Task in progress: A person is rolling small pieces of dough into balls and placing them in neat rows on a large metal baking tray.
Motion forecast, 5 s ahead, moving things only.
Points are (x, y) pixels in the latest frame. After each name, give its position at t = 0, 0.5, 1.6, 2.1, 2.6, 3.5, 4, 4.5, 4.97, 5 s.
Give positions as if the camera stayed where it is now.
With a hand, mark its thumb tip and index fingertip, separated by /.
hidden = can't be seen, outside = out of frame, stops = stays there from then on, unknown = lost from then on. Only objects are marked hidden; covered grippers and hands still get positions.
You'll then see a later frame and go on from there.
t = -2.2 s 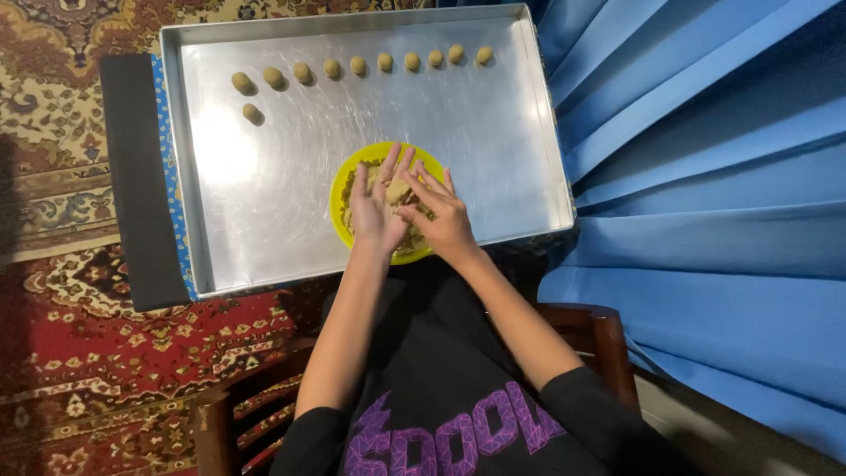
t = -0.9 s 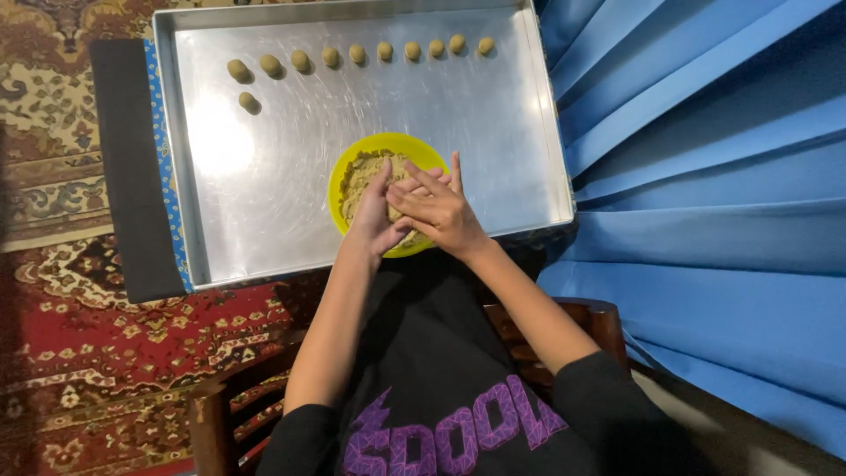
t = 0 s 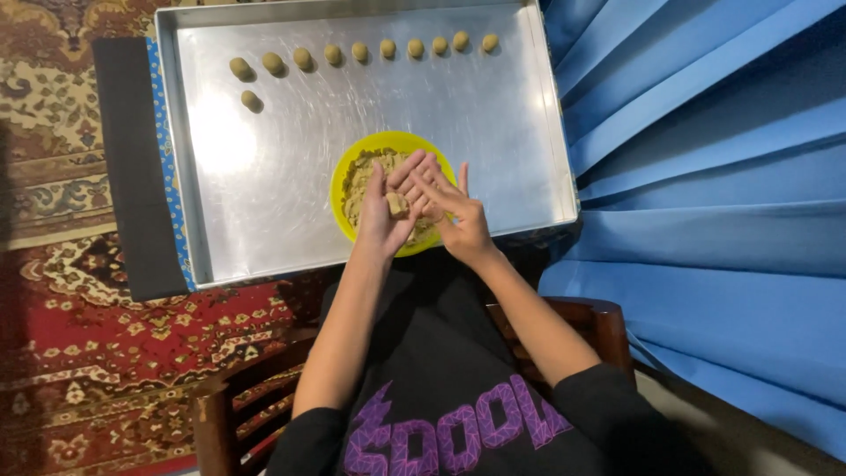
oval dough ball: (397, 205) (392, 204) (403, 206) (410, 205) (405, 199) (414, 211) (407, 216) stops
left hand: (373, 161)/(423, 152) (368, 165)/(413, 150) (375, 163)/(421, 153) (397, 164)/(439, 162) (378, 171)/(413, 148) (392, 165)/(439, 156) (380, 171)/(418, 154) (390, 176)/(425, 160) (386, 168)/(429, 145) (389, 166)/(437, 147)
right hand: (419, 208)/(411, 176) (405, 213)/(407, 180) (404, 222)/(405, 186) (414, 207)/(404, 182) (426, 201)/(419, 171) (409, 235)/(407, 194) (412, 230)/(411, 194) (402, 235)/(401, 205) (410, 233)/(407, 201) (409, 234)/(405, 203)

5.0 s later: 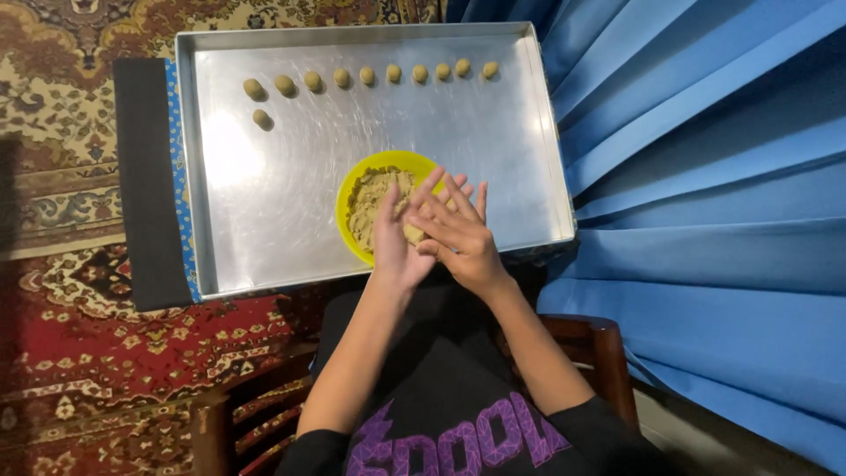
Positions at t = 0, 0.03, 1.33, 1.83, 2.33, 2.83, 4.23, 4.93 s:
left hand: (392, 185)/(433, 164) (395, 183)/(441, 167) (397, 187)/(441, 154) (393, 189)/(435, 163) (390, 176)/(454, 169) (384, 188)/(425, 184) (374, 185)/(447, 170) (377, 186)/(427, 169)
right hand: (414, 248)/(412, 217) (413, 248)/(410, 219) (411, 258)/(417, 212) (413, 247)/(418, 211) (406, 247)/(407, 211) (414, 240)/(410, 216) (427, 236)/(429, 209) (439, 238)/(436, 204)

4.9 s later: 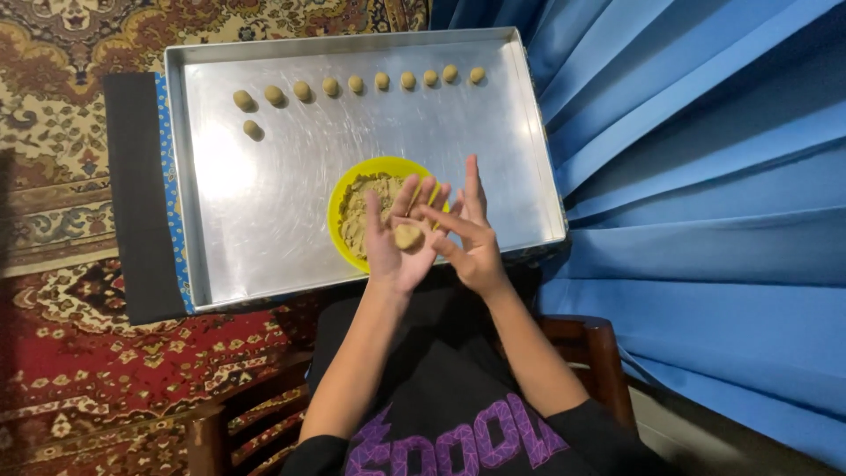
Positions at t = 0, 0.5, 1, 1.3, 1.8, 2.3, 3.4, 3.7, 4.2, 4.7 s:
oval dough ball: (407, 235) (409, 241) (418, 236) (428, 231) (428, 227) (421, 229) (418, 226) (422, 235) (419, 224) (415, 225)
left hand: (367, 192)/(416, 173) (372, 197)/(412, 178) (395, 184)/(434, 166) (412, 190)/(453, 173) (412, 165)/(461, 168) (399, 182)/(434, 180) (393, 180)/(441, 171) (399, 183)/(450, 166) (391, 173)/(445, 155) (387, 177)/(434, 153)
right hand: (429, 240)/(424, 207) (406, 247)/(404, 220) (409, 252)/(407, 214) (403, 240)/(386, 165) (399, 227)/(387, 156) (429, 218)/(405, 175) (418, 245)/(415, 210) (413, 236)/(411, 218) (412, 238)/(411, 203) (418, 231)/(413, 205)

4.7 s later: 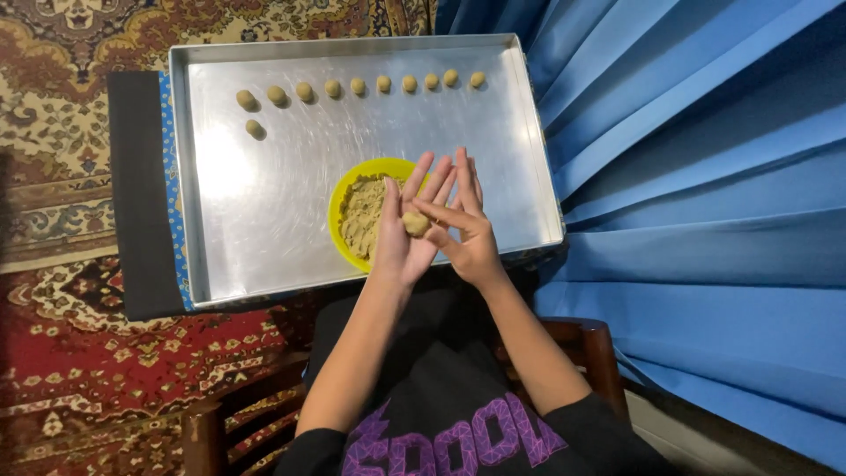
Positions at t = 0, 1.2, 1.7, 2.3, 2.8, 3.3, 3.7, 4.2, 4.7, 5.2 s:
oval dough ball: (415, 223) (425, 224) (400, 250) (406, 238) (411, 219) (408, 248) (399, 249) (401, 219) (408, 249) (396, 251)
left hand: (388, 175)/(435, 153) (395, 163)/(446, 176) (363, 243)/(371, 202) (368, 176)/(418, 162) (374, 168)/(435, 168) (416, 186)/(460, 189) (342, 229)/(364, 162) (402, 194)/(422, 172) (346, 262)/(339, 209) (370, 180)/(420, 166)
right hand: (418, 229)/(413, 203) (381, 227)/(369, 169) (370, 272)/(347, 200) (372, 247)/(344, 182) (379, 246)/(371, 188) (363, 258)/(347, 198) (363, 301)/(330, 231) (390, 209)/(389, 136) (362, 241)/(361, 170) (373, 291)/(344, 227)

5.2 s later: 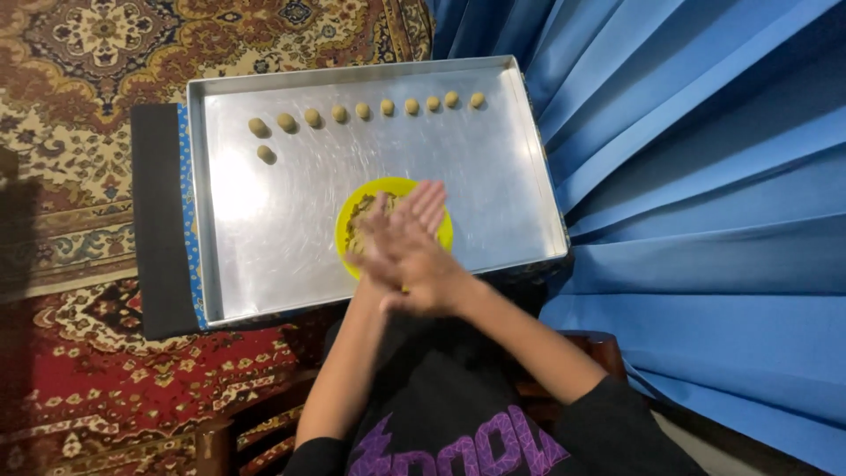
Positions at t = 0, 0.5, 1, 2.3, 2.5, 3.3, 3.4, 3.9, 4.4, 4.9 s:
oval dough ball: (400, 266) (418, 237) (408, 266) (415, 218) (406, 211) (293, 140) stops
left hand: (375, 199)/(423, 184) (393, 197)/(434, 185) (396, 189)/(369, 183) (430, 231)/(410, 195) (416, 219)/(402, 201) (295, 148)/(286, 137) (291, 147)/(285, 137) (344, 155)/(318, 128) (386, 192)/(376, 168) (363, 193)/(365, 180)
right hand: (379, 305)/(351, 244) (417, 207)/(393, 163) (369, 278)/(344, 226) (422, 215)/(420, 194) (425, 204)/(422, 186) (440, 224)/(436, 211) (440, 224)/(435, 211) (414, 249)/(414, 209) (415, 265)/(426, 255) (420, 240)/(422, 228)

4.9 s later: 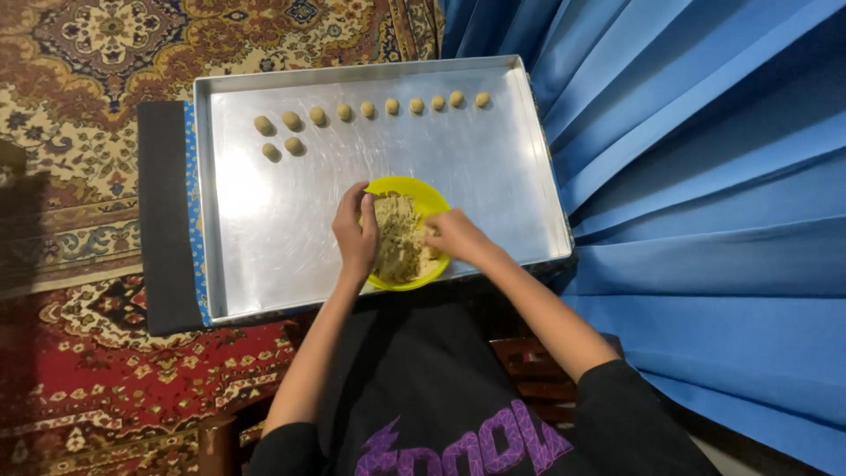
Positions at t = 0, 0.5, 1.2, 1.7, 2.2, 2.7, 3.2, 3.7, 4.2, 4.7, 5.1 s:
crumbly lump of dough: hidden (395, 225) (386, 221) (401, 228) (382, 226) (386, 232) (397, 228) (399, 225) (404, 225) (428, 227) (417, 232)
left hand: (365, 194)/(368, 181) (383, 193)/(398, 203) (373, 198)/(392, 197) (391, 196)/(406, 205) (363, 199)/(391, 203) (378, 206)/(398, 202) (385, 197)/(405, 202) (368, 187)/(395, 220) (359, 198)/(403, 196) (418, 191)/(442, 182) (413, 199)/(439, 197)
right hand: (422, 241)/(424, 228) (426, 209)/(421, 200) (433, 251)/(434, 255) (417, 202)/(410, 199) (428, 254)/(433, 259) (421, 228)/(421, 225) (404, 217)/(394, 208) (428, 191)/(411, 174) (459, 192)/(431, 166) (456, 206)/(428, 143) (454, 192)/(409, 149)

